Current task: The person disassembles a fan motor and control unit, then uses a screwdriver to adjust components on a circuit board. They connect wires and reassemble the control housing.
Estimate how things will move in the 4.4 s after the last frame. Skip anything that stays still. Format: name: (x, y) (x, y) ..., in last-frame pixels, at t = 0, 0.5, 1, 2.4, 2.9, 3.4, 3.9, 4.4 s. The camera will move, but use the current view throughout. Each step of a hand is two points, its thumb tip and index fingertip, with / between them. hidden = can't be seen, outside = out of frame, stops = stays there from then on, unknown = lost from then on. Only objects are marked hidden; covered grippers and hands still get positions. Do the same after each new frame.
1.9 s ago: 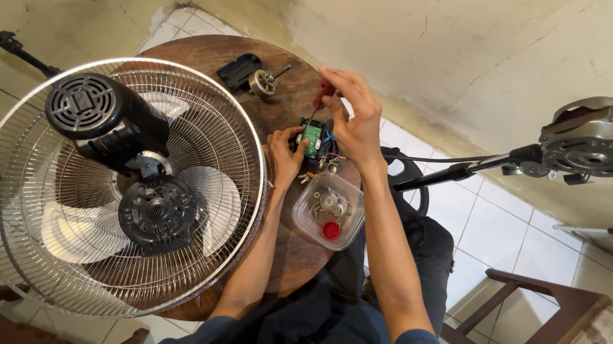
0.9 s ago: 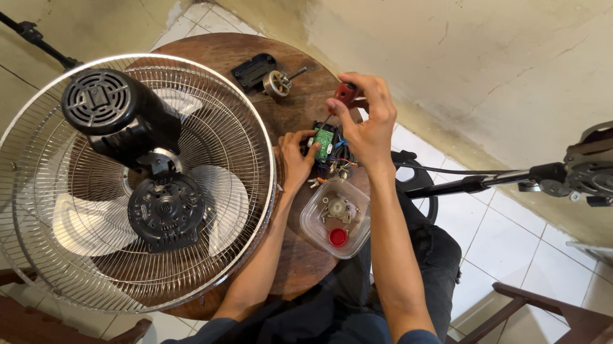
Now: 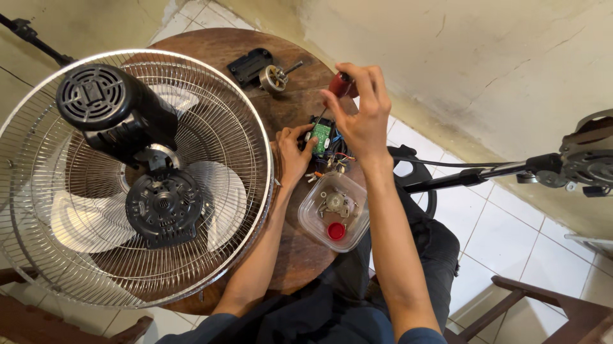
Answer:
red-handled screwdriver: (335, 92) (333, 88) (334, 90) (335, 97) (343, 103) (334, 94) (330, 96) (320, 93)
right hand: (325, 89)/(338, 58) (318, 85)/(336, 60) (318, 87)/(330, 60) (312, 97)/(336, 83) (317, 98)/(341, 82) (327, 99)/(337, 74) (321, 105)/(324, 85) (313, 101)/(319, 78)

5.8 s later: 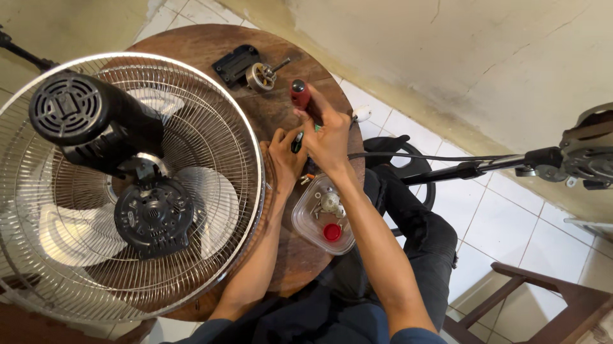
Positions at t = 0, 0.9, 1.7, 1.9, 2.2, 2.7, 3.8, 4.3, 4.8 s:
red-handled screwdriver: (302, 99) (318, 98) (322, 96) (322, 96) (321, 96) (318, 90) (307, 94) (318, 95) (345, 94)
black control housing with green circuit board: (300, 142) (312, 137) (311, 140) stops
right hand: (301, 111)/(305, 84) (311, 107)/(313, 85) (315, 106)/(315, 85) (317, 106)/(317, 84) (315, 105)/(315, 83) (313, 103)/(311, 82) (306, 110)/(292, 96) (313, 106)/(309, 90) (336, 104)/(338, 89)

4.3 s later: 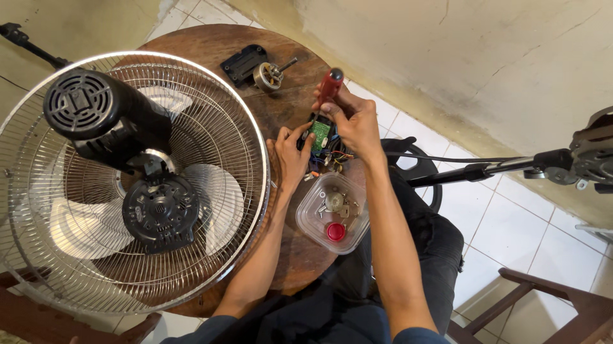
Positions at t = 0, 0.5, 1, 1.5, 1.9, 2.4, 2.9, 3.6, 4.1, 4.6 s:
red-handled screwdriver: (328, 93) (355, 92) (331, 138) (373, 181) (369, 194) (370, 192) (372, 193) (371, 191) (369, 190) (383, 182)
left hand: (314, 135)/(309, 125) (314, 134)/(309, 125) (309, 132)/(300, 124) (306, 127)/(302, 123) (334, 168)/(337, 160) (328, 182)/(333, 176) (319, 185)/(322, 168) (306, 157)/(298, 160) (334, 189)/(332, 179) (308, 166)/(321, 147)
right hand: (323, 104)/(319, 88) (346, 102)/(348, 86) (343, 148)/(338, 129) (373, 189)/(370, 170) (367, 201)/(366, 185) (367, 198)/(369, 184) (370, 199)/(370, 184) (370, 198)/(370, 183) (368, 195)/(368, 180) (376, 187)/(383, 175)

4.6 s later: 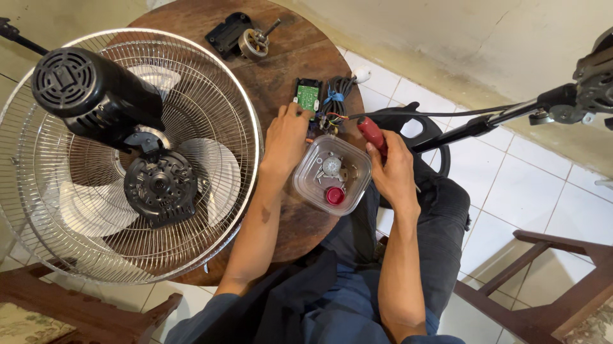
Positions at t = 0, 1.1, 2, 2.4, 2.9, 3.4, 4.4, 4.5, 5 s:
red-handled screwdriver: (375, 139) (350, 91) (354, 82) (363, 86) (360, 98) (343, 108) (349, 100) (350, 103) (360, 105)
black control housing with green circuit board: (307, 99) (309, 100) (305, 76) (314, 96) (311, 101) (306, 101) (308, 104) (309, 103) (316, 109)
coiled black power cord with white plug: (335, 96) (323, 117) (334, 85) stops
left hand: (301, 132)/(311, 112) (310, 103)/(303, 84) (289, 90)/(283, 76) (286, 88)/(298, 74) (313, 96)/(303, 83) (313, 96)/(303, 89) (319, 96)/(310, 87) (324, 101)/(311, 85) (327, 104)/(313, 86)
right hand: (368, 144)/(375, 131) (352, 99)/(351, 88) (343, 87)/(345, 75) (345, 90)/(354, 81) (339, 102)/(345, 91) (328, 118)/(328, 90) (326, 112)/(335, 99) (325, 117)/(339, 103) (344, 118)/(346, 101)

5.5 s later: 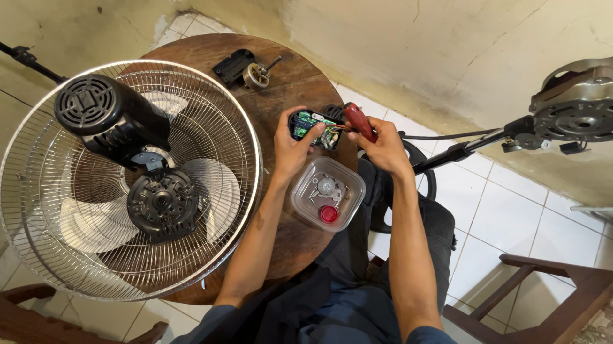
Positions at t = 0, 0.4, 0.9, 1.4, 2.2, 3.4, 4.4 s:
red-handled screwdriver: (362, 125) (362, 124) (359, 128) (363, 131) (361, 129) (352, 127) (377, 109)
black control housing with green circuit board: (314, 129) (318, 130) (316, 132) (311, 130) (313, 129) (313, 131) (339, 101)
coiled black power cord with white plug: (334, 114) (334, 114) (334, 114) (334, 114) (334, 114) (334, 114) (312, 139)
left hand: (322, 126)/(306, 108) (324, 128)/(310, 110) (333, 135)/(312, 113) (322, 128)/(305, 111) (321, 128)/(306, 113) (327, 132)/(311, 111) (311, 118)/(312, 112)
right hand: (347, 134)/(349, 125) (347, 134)/(354, 128) (342, 139)/(354, 127) (347, 136)/(353, 132) (346, 134)/(351, 131) (337, 135)/(339, 128) (362, 108)/(366, 106)

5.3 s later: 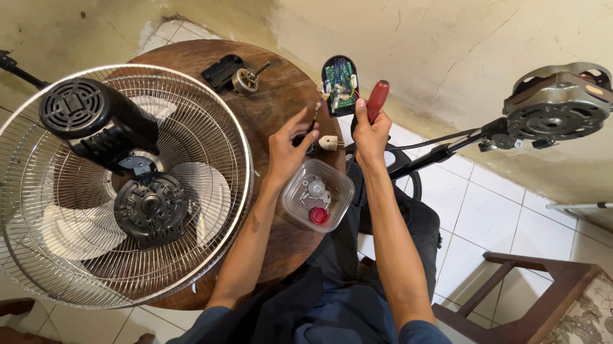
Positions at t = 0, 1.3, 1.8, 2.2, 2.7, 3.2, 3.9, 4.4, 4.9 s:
red-handled screwdriver: (375, 104) (347, 111) (353, 113) (343, 119) (346, 119) (342, 118) (353, 106) (340, 105) (344, 104)
black control housing with green circuit board: (340, 86) (317, 96) (313, 101) (306, 103) (306, 102) (308, 104) (308, 104) (318, 107) (318, 106)
left hand: (315, 133)/(306, 109) (309, 125)/(310, 114) (317, 130)/(315, 117) (308, 126)/(306, 124) (305, 125)/(306, 122) (306, 124)/(305, 125) (307, 124)/(303, 123) (314, 131)/(311, 125) (313, 131)/(311, 115)
right hand: (362, 101)/(358, 112) (333, 113)/(333, 119) (334, 112)/(335, 113) (328, 125)/(330, 115) (326, 123)/(329, 117) (326, 126)/(329, 120) (324, 113)/(342, 106) (311, 114)/(331, 101) (316, 114)/(329, 96)

